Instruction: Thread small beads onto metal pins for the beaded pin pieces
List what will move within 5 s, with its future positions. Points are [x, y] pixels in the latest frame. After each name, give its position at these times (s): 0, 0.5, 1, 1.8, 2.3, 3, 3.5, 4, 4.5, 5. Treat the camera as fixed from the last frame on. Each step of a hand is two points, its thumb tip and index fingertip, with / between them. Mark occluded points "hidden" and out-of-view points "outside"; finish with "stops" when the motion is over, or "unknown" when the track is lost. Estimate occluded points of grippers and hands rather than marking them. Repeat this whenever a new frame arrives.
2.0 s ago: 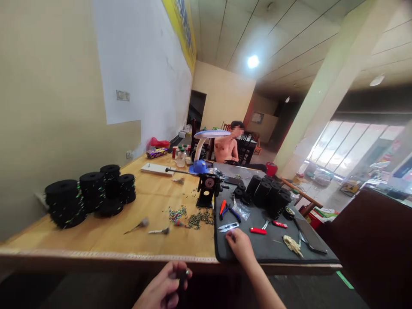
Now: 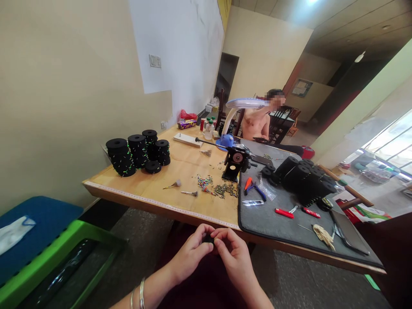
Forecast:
black foam spool with beaded line: [208, 240] [211, 242] [211, 245] [208, 250] [208, 248] [211, 242] stops
left hand: [211, 247]/[215, 238] [211, 250]/[213, 234] [210, 255]/[214, 238] [213, 245]/[214, 236] [214, 239]/[213, 240] [213, 246]/[216, 235] [214, 247]/[216, 235] [213, 247]/[216, 232] [213, 247]/[216, 232] [214, 251]/[217, 233]
right hand: [216, 240]/[216, 245] [219, 238]/[217, 235] [217, 241]/[216, 243] [215, 246]/[219, 250] [215, 246]/[217, 249] [218, 242]/[216, 245] [220, 245]/[223, 250] [220, 246]/[221, 251] stops

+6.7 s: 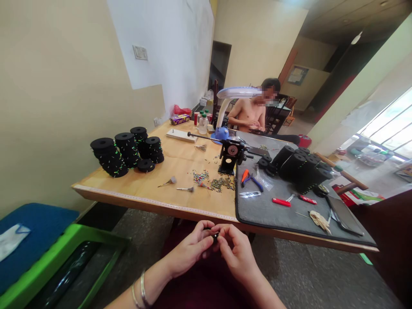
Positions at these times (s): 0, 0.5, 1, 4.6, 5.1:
black foam spool with beaded line: [213, 238] [213, 238] [213, 241] [276, 172] hidden
right hand: [219, 237]/[221, 245] [218, 237]/[218, 243] [216, 240]/[217, 246] [275, 170]/[276, 169] [270, 168]/[272, 167]

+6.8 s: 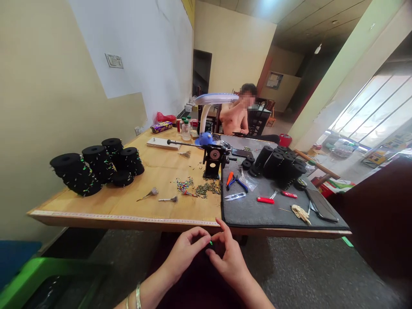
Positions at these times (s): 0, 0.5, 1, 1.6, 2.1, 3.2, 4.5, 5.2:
black foam spool: [213, 245] [212, 247] [212, 246] [249, 216] [259, 211] stops
left hand: [211, 238]/[211, 241] [196, 226]/[197, 229] [208, 255]/[208, 243] [194, 255]/[187, 270] [171, 249]/[171, 256] [192, 248]/[193, 252] [208, 254]/[206, 271] [167, 200]/[175, 190]
right hand: [212, 251]/[217, 218] [216, 248]/[219, 222] [216, 244]/[222, 218] [250, 215]/[252, 204] [264, 208]/[268, 202] [210, 245]/[213, 256] [208, 230]/[210, 235] [207, 236]/[209, 242]

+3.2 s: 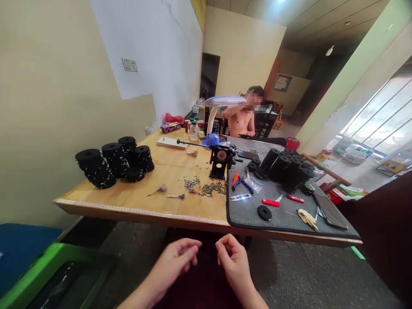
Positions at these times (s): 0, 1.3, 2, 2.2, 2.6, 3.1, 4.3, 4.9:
bundle of metal pins with orange band: [194, 191] [194, 191] [194, 191] [194, 191] [197, 198] [202, 209] [206, 228] [206, 237]
left hand: [199, 243]/[200, 247] [213, 250]/[211, 266] [176, 197]/[183, 188] [177, 197]/[184, 189] [198, 190]/[201, 192] [200, 212]/[202, 210] [208, 229]/[207, 227] [214, 241]/[211, 240]
right hand: [216, 242]/[218, 253] [214, 227]/[216, 232] [213, 233]/[214, 239] [214, 234]/[215, 240] [214, 234]/[217, 240] [215, 227]/[217, 233] [210, 235]/[211, 240] [213, 233]/[215, 237]

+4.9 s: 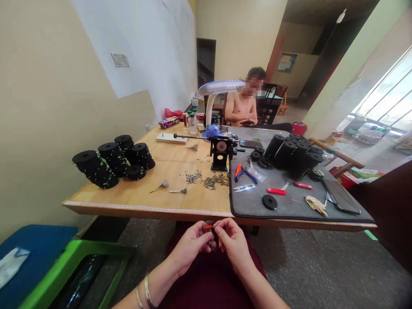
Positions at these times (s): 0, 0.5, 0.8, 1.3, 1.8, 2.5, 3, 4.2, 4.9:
bundle of metal pins with orange band: [209, 230] [207, 232] [205, 233] [209, 235] [209, 233] [206, 230] [207, 232] [203, 236] [189, 217]
left hand: [217, 233]/[215, 232] [216, 234]/[212, 237] [214, 234]/[211, 237] [217, 238]/[214, 241] [217, 237]/[213, 240] [212, 233]/[210, 236] [212, 236]/[211, 238] [216, 237]/[216, 241] [197, 215]/[200, 213]
right hand: [216, 226]/[219, 229] [214, 230]/[219, 234] [214, 234]/[219, 239] [219, 230]/[223, 235] [216, 232]/[221, 236] [212, 239]/[219, 246] [214, 235]/[221, 242] [217, 232]/[220, 238] [221, 245]/[224, 249]

